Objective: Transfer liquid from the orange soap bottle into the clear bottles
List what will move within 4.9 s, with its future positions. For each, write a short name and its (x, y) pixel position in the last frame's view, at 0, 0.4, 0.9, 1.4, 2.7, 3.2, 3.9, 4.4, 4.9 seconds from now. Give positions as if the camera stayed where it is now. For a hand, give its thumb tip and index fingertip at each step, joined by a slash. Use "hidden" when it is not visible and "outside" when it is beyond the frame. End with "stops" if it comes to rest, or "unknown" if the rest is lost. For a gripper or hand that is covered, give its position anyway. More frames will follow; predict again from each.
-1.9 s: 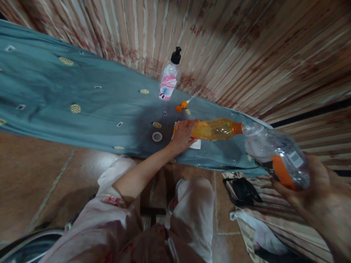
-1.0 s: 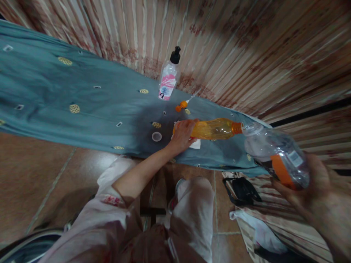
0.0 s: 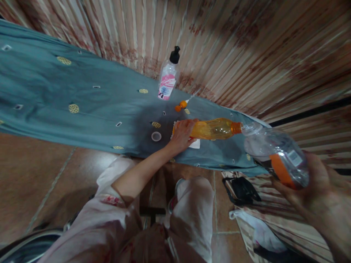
orange soap bottle: (208, 129) (208, 129) (209, 129) (208, 129) (209, 130) (208, 130) (209, 130) (206, 127) (203, 124)
large clear bottle with orange and black label: (276, 153) (276, 153) (276, 153) (276, 153) (276, 153) (276, 152) (276, 152) (257, 150) (237, 145)
left hand: (197, 138)/(198, 122) (197, 139)/(198, 122) (197, 139)/(198, 121) (197, 139)/(198, 122) (197, 138)/(198, 121) (196, 139)/(198, 122) (197, 139)/(198, 122) (197, 137)/(196, 120) (193, 136)/(190, 119)
right hand: (273, 174)/(302, 152) (274, 175)/(303, 152) (273, 174)/(303, 153) (273, 175)/(303, 153) (273, 172)/(300, 154) (273, 172)/(302, 153) (273, 173)/(302, 153) (246, 167)/(270, 153) (221, 160)/(242, 148)

